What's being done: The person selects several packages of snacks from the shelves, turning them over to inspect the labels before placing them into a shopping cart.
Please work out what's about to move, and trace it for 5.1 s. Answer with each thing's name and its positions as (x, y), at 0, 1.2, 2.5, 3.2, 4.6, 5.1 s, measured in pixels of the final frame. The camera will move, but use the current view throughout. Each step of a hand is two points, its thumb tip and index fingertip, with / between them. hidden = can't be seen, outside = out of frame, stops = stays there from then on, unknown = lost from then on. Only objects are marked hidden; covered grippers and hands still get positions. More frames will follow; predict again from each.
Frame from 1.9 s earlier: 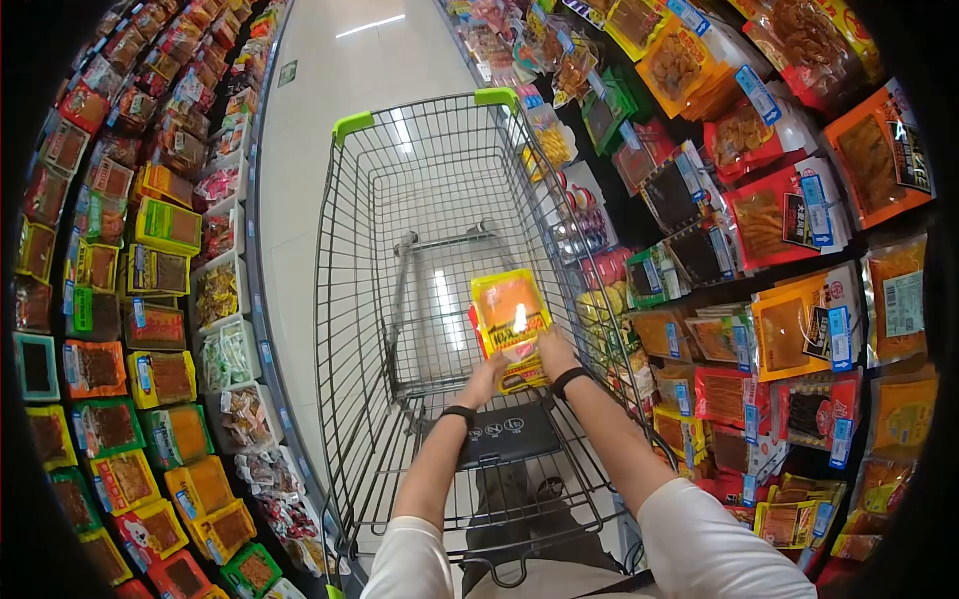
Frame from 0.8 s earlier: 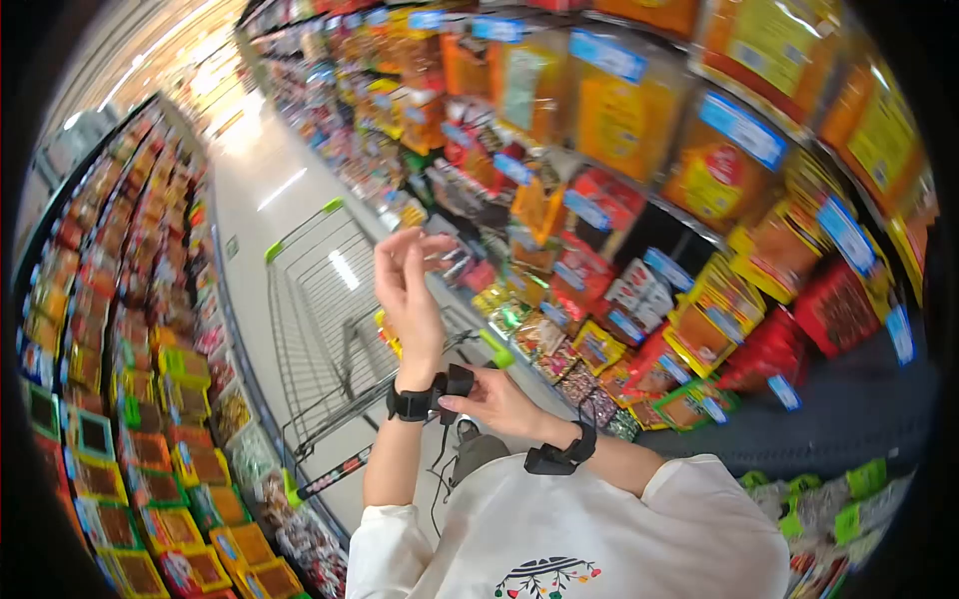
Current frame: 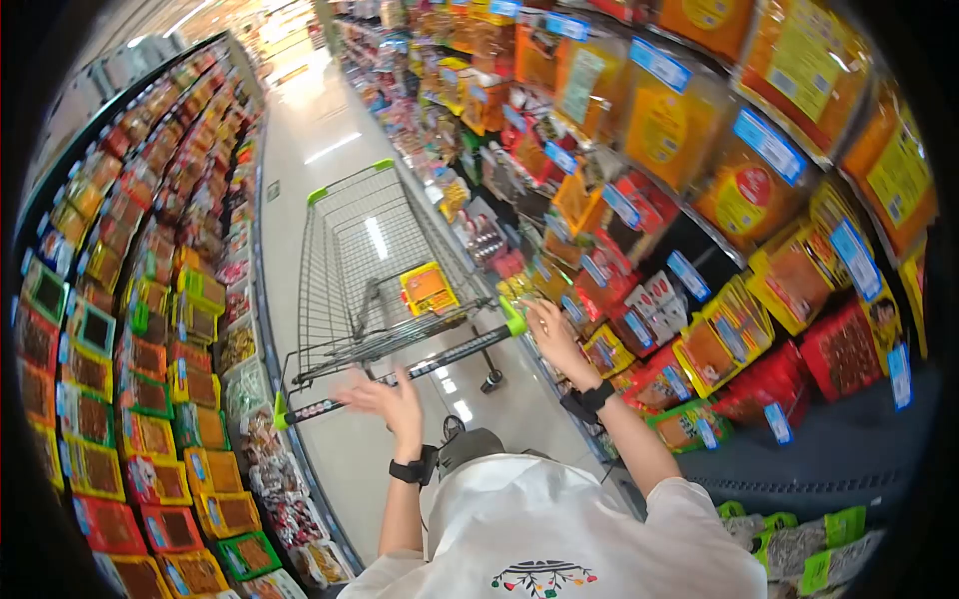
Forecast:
wire shopping cart with green corners: (382, 285) (333, 284) (392, 254) (467, 196) stops
yellow Haha Feisi snack packet: (794, 280) (794, 280) (794, 280) (799, 270) (603, 276) (604, 268)
yellow Haha Feisi snack packet: hidden hidden hidden hidden (801, 258) (652, 343)
left hand: (399, 367)/(357, 363) (210, 367)/(198, 355) (398, 302)/(379, 281) (736, 266)/(741, 246) (576, 291)/(576, 253) (588, 305)/(603, 277)
right hand: (528, 320)/(525, 304) (382, 291)/(391, 285) (756, 343)/(769, 339) (805, 305)/(801, 304) (792, 284)/(792, 282) (636, 398)/(642, 386)

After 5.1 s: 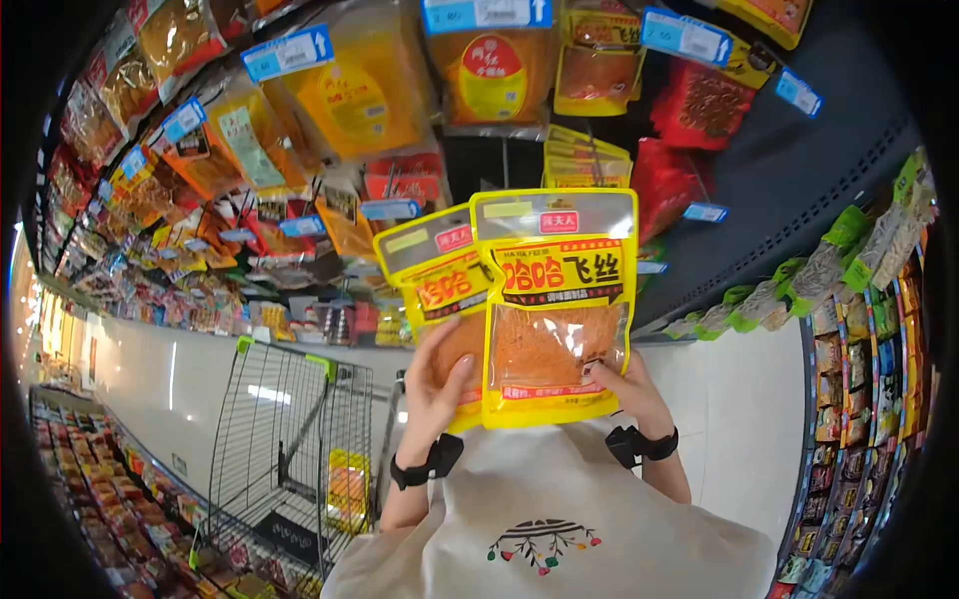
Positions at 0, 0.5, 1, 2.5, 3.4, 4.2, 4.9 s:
yellow Haha Feisi snack packet: (442, 311) (418, 311) (414, 354) (342, 346) (361, 351) (290, 403) (354, 363)
yellow Haha Feisi snack packet: (553, 307) (539, 280) (432, 349) (444, 341) (632, 245) (596, 271) (455, 337)
left hand: (469, 359)/(452, 320) (463, 375)/(435, 333) (411, 398)/(418, 377) (406, 390)/(384, 361) (324, 401)/(343, 385) (342, 392)/(358, 410) (343, 382)/(361, 385)
right hand: (595, 367)/(587, 349) (543, 371)/(546, 347) (497, 368)/(504, 311) (482, 370)/(484, 301) (605, 284)/(607, 287) (577, 317)/(580, 323) (492, 336)/(490, 300)

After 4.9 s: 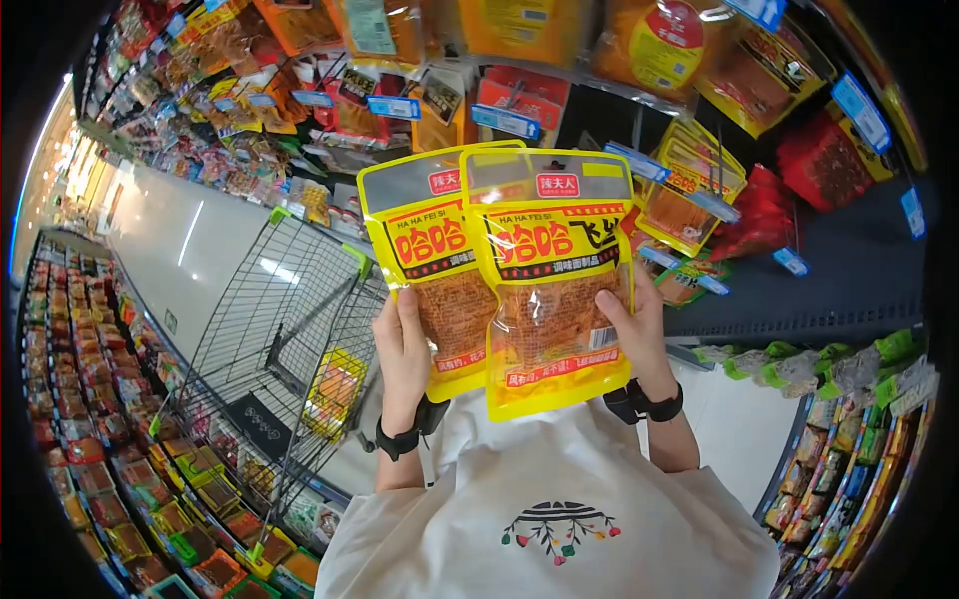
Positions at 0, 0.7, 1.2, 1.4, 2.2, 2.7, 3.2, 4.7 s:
yellow Haha Feisi snack packet: (430, 273) (252, 336) (208, 362) (247, 371) (331, 399) (323, 383) stops
yellow Haha Feisi snack packet: (551, 282) (279, 330) (218, 333) (258, 356) (341, 389) (331, 363) stops
left hand: (409, 290)/(423, 298) (233, 382)/(237, 357) (194, 366)/(204, 358) (248, 377)/(251, 374) (315, 415)/(317, 426) (292, 400)/(299, 404) (318, 408)/(309, 428) (232, 214)/(230, 205)
right hand: (594, 296)/(600, 257) (280, 358)/(264, 304) (218, 357)/(205, 370) (250, 377)/(230, 372) (341, 377)/(346, 362) (311, 346)/(317, 336) (329, 292)/(334, 289) (291, 326)/(300, 301)

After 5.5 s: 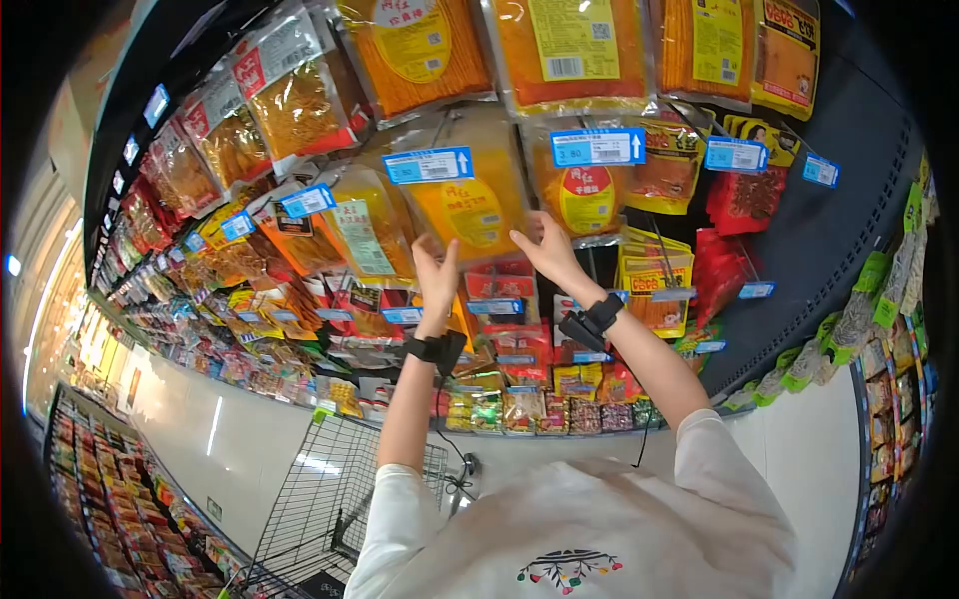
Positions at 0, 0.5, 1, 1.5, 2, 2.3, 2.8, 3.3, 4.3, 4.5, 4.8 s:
clear packet of orange sheets with yellow oval label: (469, 195) (437, 329) (385, 374) (371, 370) (356, 367) (400, 368) (311, 481) (241, 565) (227, 524) (220, 511) (222, 500)
clear packet of orange sheets with yellow oval label: hidden (447, 191) (450, 192) (436, 208) (456, 314) (449, 328) (305, 483) (236, 565) (218, 521) (212, 509) (193, 507)
left hand: (453, 242)/(429, 236) (456, 385)/(452, 367) (411, 422)/(409, 409) (402, 420)/(401, 408) (374, 410)/(347, 384) (429, 412)/(415, 391) (373, 503)/(366, 491) (286, 580)/(281, 573) (259, 550)/(262, 539) (259, 540)/(264, 531) (264, 532)/(271, 523)
right hand: (515, 233)/(531, 211) (496, 343)/(487, 335) (484, 224)/(514, 207) (458, 229)/(469, 217) (525, 345)/(526, 329) (521, 370)/(516, 394) (387, 503)/(423, 551) (329, 533)/(329, 531) (272, 487)/(273, 480) (259, 476)/(259, 469) (250, 485)/(250, 481)

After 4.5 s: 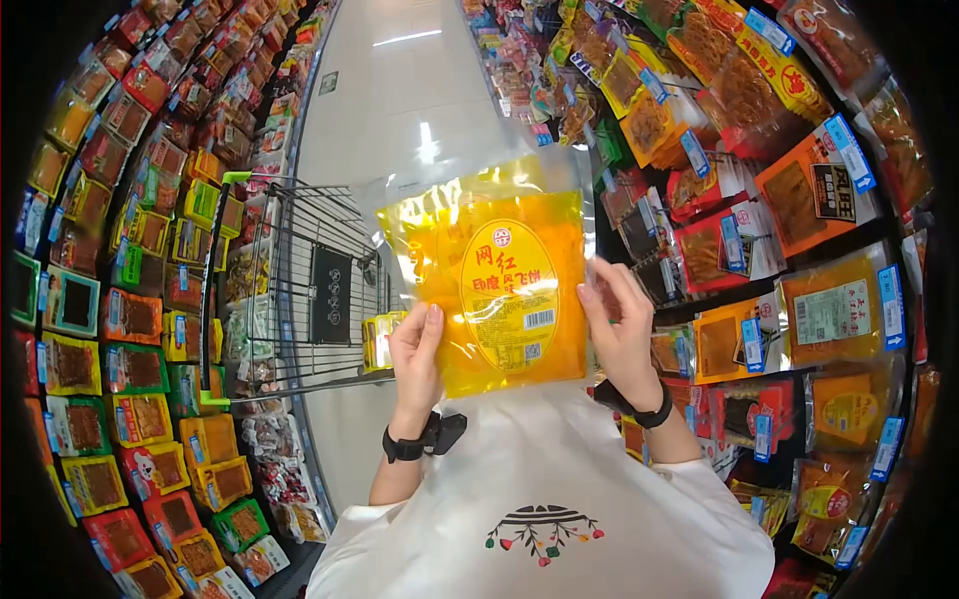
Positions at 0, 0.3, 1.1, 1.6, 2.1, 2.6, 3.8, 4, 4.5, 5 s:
clear packet of orange sheets with yellow oval label: (491, 277) (483, 235) (486, 244) (498, 252) (410, 256) (426, 262) (394, 278) (394, 278) (469, 299) (496, 313)
clear packet of orange sheets with yellow oval label: (502, 280) (519, 298) (500, 236) (514, 247) (531, 239) (522, 242) (400, 280) (399, 277) (472, 297) (498, 312)
left hand: (435, 310)/(454, 306) (448, 302)/(465, 293) (438, 305)/(440, 317) (452, 303)/(450, 307) (412, 292)/(416, 286) (408, 308)/(411, 297) (391, 296)/(361, 290) (405, 299)/(371, 300) (336, 368)/(303, 368) (347, 339)/(326, 331)
right hand: (578, 290)/(584, 279) (582, 313)/(590, 311) (579, 239)/(582, 245) (591, 246)/(593, 256) (581, 262)/(579, 225) (562, 274)/(561, 239) (533, 243)/(485, 252) (466, 277)/(454, 270) (498, 289)/(498, 284) (506, 340)/(506, 335)

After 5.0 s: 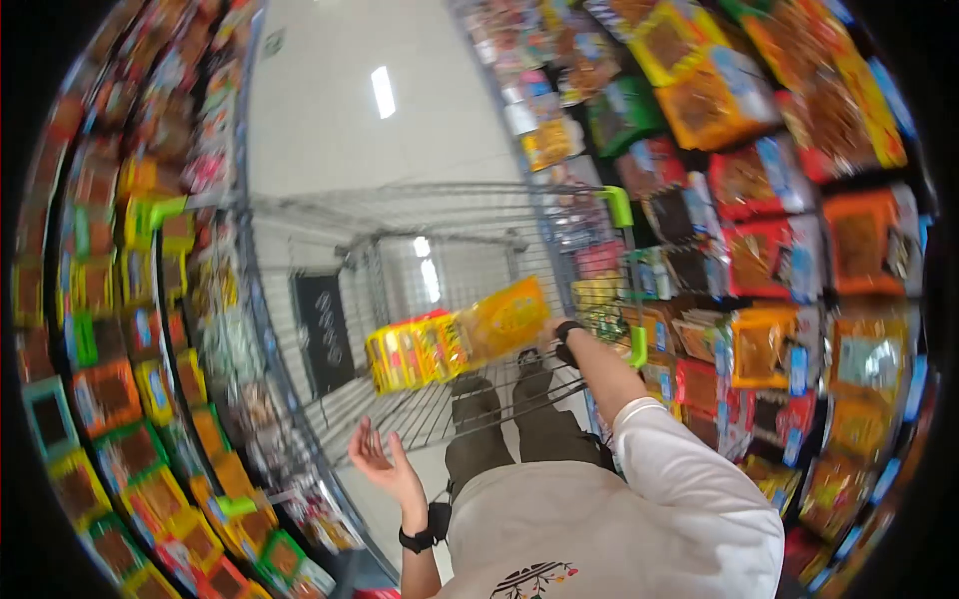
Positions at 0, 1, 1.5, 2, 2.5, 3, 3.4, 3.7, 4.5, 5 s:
clear packet of orange shreds with red and yellow label: (835, 498) (835, 498) (835, 507) (796, 523) (784, 505) (794, 499) (812, 498) (803, 513) (764, 477) (568, 329)
left hand: (389, 438)/(358, 430) (792, 485)/(792, 479) (835, 492)/(831, 487) (783, 506)/(784, 499) (767, 498)/(759, 502) (773, 501)/(764, 500) (770, 531)/(780, 510) (780, 505)/(782, 486) (760, 494)/(754, 451) (528, 357)/(516, 300)
right hand: (539, 349)/(536, 341) (802, 517)/(806, 522) (813, 526)/(811, 520) (760, 551)/(759, 550) (752, 528)/(747, 527) (764, 523)/(757, 526) (771, 533)/(771, 533) (786, 535)/(791, 532) (740, 499)/(745, 503) (649, 411)/(658, 400)

